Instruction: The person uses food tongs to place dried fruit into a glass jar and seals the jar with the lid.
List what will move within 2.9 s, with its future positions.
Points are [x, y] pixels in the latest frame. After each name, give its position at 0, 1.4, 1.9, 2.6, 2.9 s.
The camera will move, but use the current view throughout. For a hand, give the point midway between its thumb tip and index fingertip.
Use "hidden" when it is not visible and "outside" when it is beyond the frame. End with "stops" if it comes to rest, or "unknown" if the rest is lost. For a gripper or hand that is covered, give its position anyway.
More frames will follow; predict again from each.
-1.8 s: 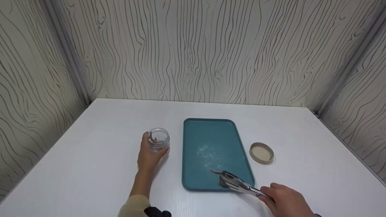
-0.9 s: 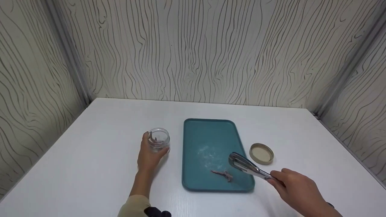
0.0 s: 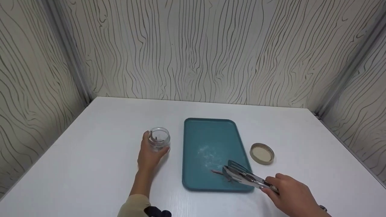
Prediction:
metal food tongs: [250, 178] [254, 176] [258, 160] [248, 134] [241, 126]
short dried fruit piece: [229, 179] [233, 176] [236, 157] [226, 130] [218, 123]
right hand: [268, 194] [273, 194] [277, 176] [265, 152] [257, 144]

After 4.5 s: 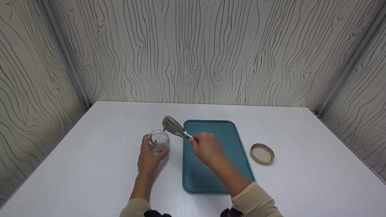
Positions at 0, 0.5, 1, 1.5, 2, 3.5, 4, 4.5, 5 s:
metal food tongs: [185, 134] [181, 141] [180, 143] [178, 144] [178, 146] [240, 141] [250, 158] [250, 178] [250, 182]
short dried fruit piece: [164, 130] [162, 137] [160, 139] hidden hidden hidden hidden hidden hidden
right hand: [194, 147] [191, 152] [189, 154] [189, 155] [188, 155] [253, 152] [265, 171] [265, 191] [264, 196]

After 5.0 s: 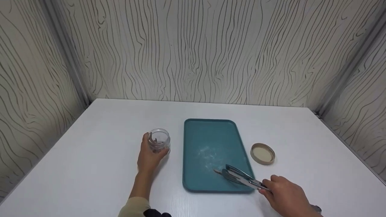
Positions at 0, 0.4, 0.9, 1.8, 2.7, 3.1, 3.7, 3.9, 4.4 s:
metal food tongs: [251, 182] [248, 183] [252, 181] [255, 146] [214, 130] [196, 129] [182, 140] [181, 142] [181, 143]
long dried fruit strip: [220, 173] [221, 173] [225, 172] [228, 130] [188, 115] [170, 115] [159, 129] [158, 130] [158, 132]
right hand: [265, 196] [265, 198] [268, 197] [272, 164] [230, 147] [208, 144] [193, 153] [192, 155] [193, 156]

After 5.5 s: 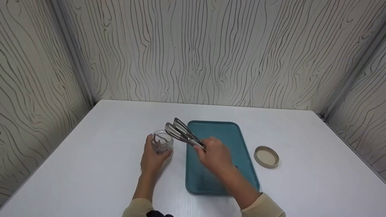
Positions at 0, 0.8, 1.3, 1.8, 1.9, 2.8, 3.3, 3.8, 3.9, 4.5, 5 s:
metal food tongs: [191, 139] [220, 125] [258, 125] [290, 137] [294, 140] [312, 159] [308, 160] [307, 159] [307, 159] [306, 157] [311, 163]
right hand: [202, 151] [230, 138] [265, 138] [295, 152] [299, 155] [317, 174] [314, 174] [312, 173] [312, 172] [311, 164] [284, 140]

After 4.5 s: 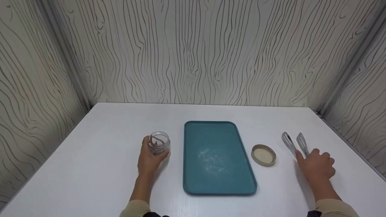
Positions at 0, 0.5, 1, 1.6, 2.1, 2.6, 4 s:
clear glass jar: [159, 143] [159, 143] [165, 140] [181, 137] [194, 140] [206, 143] [210, 147]
round beige jar lid: [264, 155] [264, 155] [261, 153] [263, 154] [267, 134] [233, 114] [210, 134]
long dried fruit strip: [159, 140] [159, 140] [164, 136] [180, 132] [194, 135] hidden hidden
left hand: [164, 149] [163, 148] [170, 144] [186, 141] [199, 145] [211, 147] [217, 146]
right hand: [308, 161] [280, 138] [260, 153] [263, 155] [264, 134] [233, 115] [211, 137]

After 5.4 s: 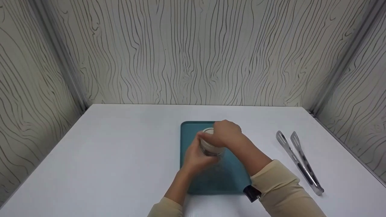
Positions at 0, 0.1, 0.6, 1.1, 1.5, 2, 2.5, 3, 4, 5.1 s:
clear glass jar: [212, 153] [212, 153] [213, 153] [214, 154] [214, 154] [215, 154] [217, 155] stops
right hand: [212, 140] [213, 138] [214, 145] [215, 145] [215, 146] [216, 148] stops

